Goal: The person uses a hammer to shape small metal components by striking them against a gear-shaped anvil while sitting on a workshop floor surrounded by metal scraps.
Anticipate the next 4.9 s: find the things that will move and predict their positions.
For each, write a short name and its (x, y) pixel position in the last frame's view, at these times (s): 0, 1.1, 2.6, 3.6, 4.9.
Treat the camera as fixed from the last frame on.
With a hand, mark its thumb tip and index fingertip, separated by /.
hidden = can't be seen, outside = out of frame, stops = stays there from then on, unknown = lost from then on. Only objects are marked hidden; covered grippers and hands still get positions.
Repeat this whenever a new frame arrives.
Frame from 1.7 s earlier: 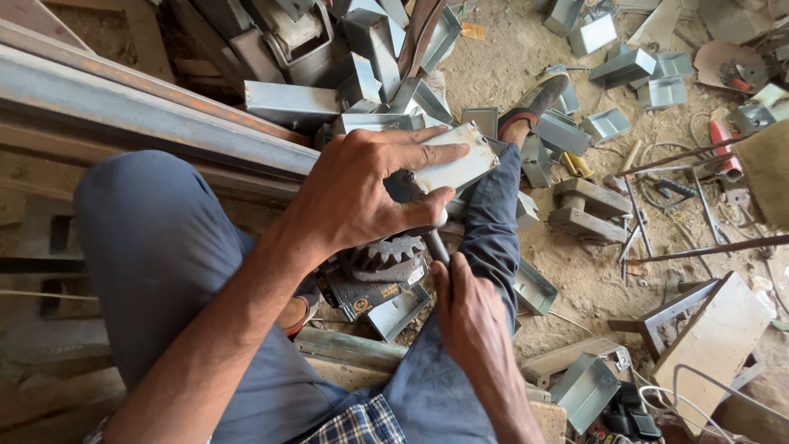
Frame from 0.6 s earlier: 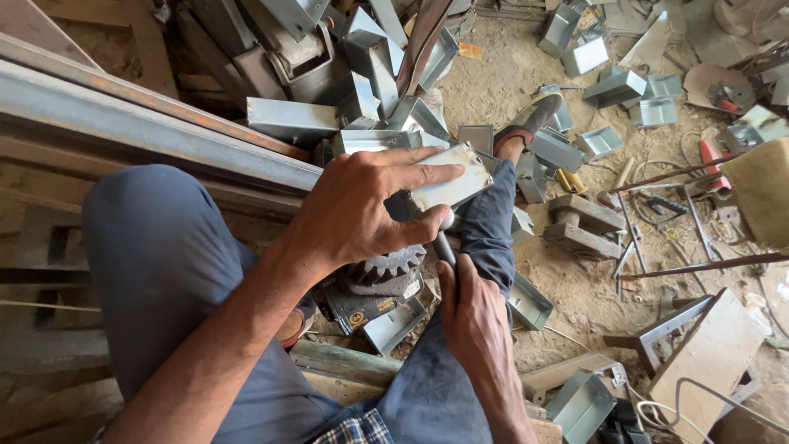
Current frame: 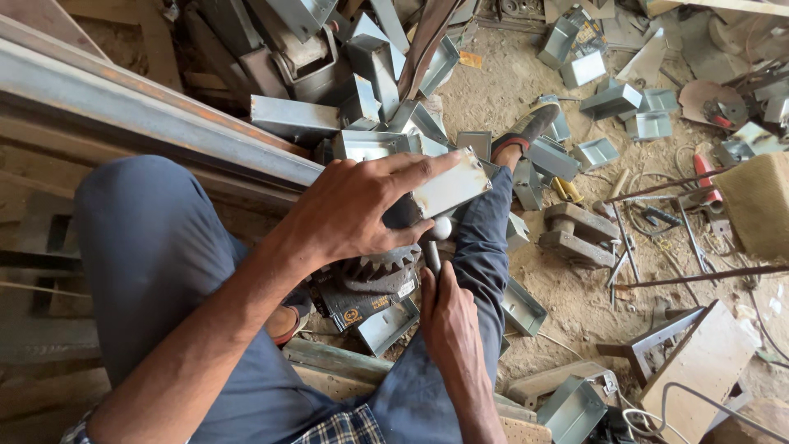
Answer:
open rectangular sheet-metal box: (440, 191) (462, 203) (426, 171) stops
hammer with dark handle: (433, 257) (523, 283) (588, 213) (550, 191) (536, 221)
left hand: (437, 232)/(457, 146) (438, 187)/(426, 145) (434, 225)/(395, 150) (437, 225)/(402, 157) (438, 226)/(400, 159)
right hand: (426, 274)/(438, 273) (507, 270)/(510, 290) (568, 232)/(607, 192) (543, 205)/(555, 165) (525, 238)/(531, 194)

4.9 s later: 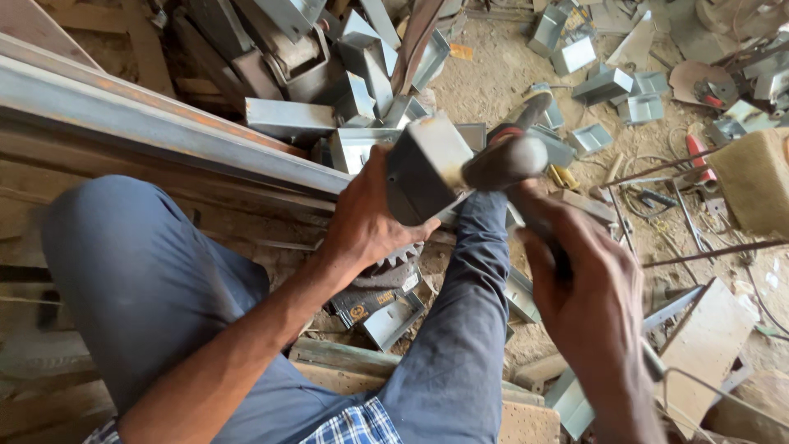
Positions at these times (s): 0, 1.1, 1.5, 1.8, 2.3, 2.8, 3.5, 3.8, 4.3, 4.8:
open rectangular sheet-metal box: (428, 170) (384, 192) (374, 206) (374, 204) (372, 207) (369, 207) (369, 203) stops
hammer with dark handle: (536, 216) (525, 274) (505, 245) (533, 220) (505, 223) (482, 225) (465, 222) stops
left hand: (438, 224)/(397, 159) (419, 240)/(391, 164) (405, 244)/(386, 196) (405, 240)/(390, 202) (402, 238)/(387, 202) (400, 237)/(382, 203) stops
right hand: (525, 233)/(530, 189) (521, 298)/(538, 255) (504, 267)/(520, 226) (524, 235)/(545, 190) (503, 246)/(518, 203) (478, 243)/(484, 201) (467, 246)/(468, 197) (458, 255)/(464, 199) (459, 246)/(471, 191) (457, 253)/(468, 201)

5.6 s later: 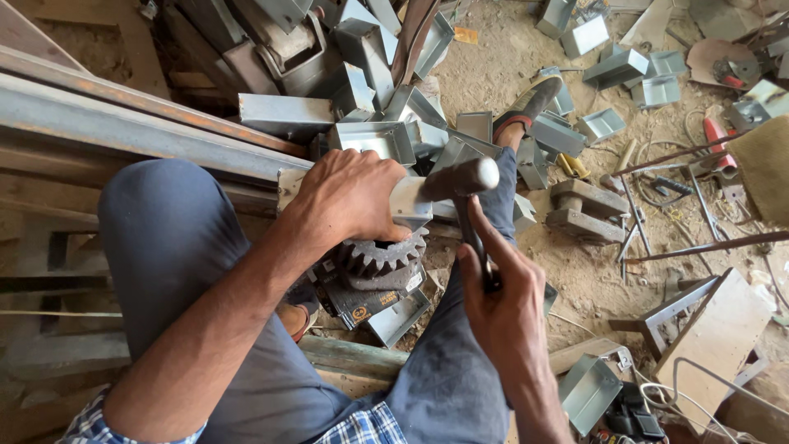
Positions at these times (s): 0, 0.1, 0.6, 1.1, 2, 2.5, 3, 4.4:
right hand: (465, 249)/(477, 200) (474, 239)/(486, 188) (472, 242)/(481, 188) (461, 242)/(478, 189) (472, 244)/(494, 195) (445, 250)/(461, 197) (449, 245)/(461, 194) (468, 231)/(482, 182)

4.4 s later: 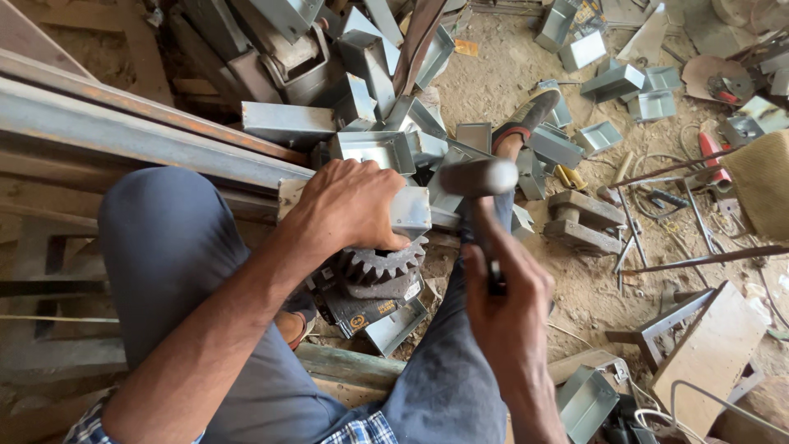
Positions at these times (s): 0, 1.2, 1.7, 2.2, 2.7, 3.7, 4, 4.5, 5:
open rectangular sheet-metal box: (365, 207) (364, 207) (363, 207) (361, 206) (367, 192) (379, 104) (377, 99) (375, 98) (367, 100)
hammer with dark handle: (483, 226) (462, 253) (467, 248) (470, 241) (444, 265) (391, 264) (391, 276) (390, 285) (391, 284)
left hand: (396, 242)/(375, 204) (399, 244)/(377, 199) (396, 242)/(373, 197) (394, 245)/(370, 202) (405, 226)/(376, 179) (411, 130)/(379, 89) (409, 123)/(378, 86) (408, 120)/(376, 82) (400, 118)/(369, 82)
right hand: (470, 241)/(484, 194) (452, 272)/(463, 226) (458, 269)/(468, 224) (461, 262)/(478, 214) (438, 287)/(453, 245) (381, 299)/(398, 239) (380, 314)/(399, 256) stops

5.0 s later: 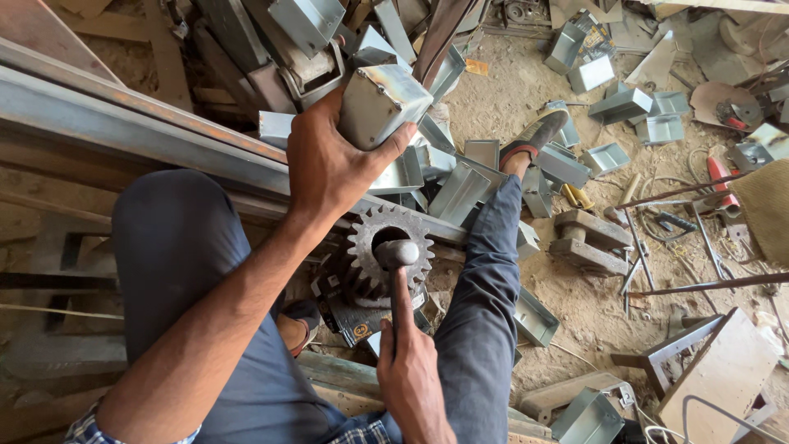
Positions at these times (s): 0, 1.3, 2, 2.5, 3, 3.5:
open rectangular sheet-metal box: (383, 113) (380, 104) (377, 105) (397, 134) (473, 253) (471, 285)
hammer with dark handle: (399, 291) (418, 270) (416, 287) (432, 292) (508, 286) (518, 312)
left hand: (414, 132)/(386, 98) (409, 120)/(386, 91) (404, 119)/(381, 89) (417, 143)/(404, 106) (473, 233)/(504, 222) (457, 329)/(486, 236)
right hand: (383, 323)/(408, 268) (429, 294)/(420, 240) (416, 327)/(428, 267) (417, 306)/(415, 280) (459, 298)/(481, 278) (507, 318)/(494, 293)

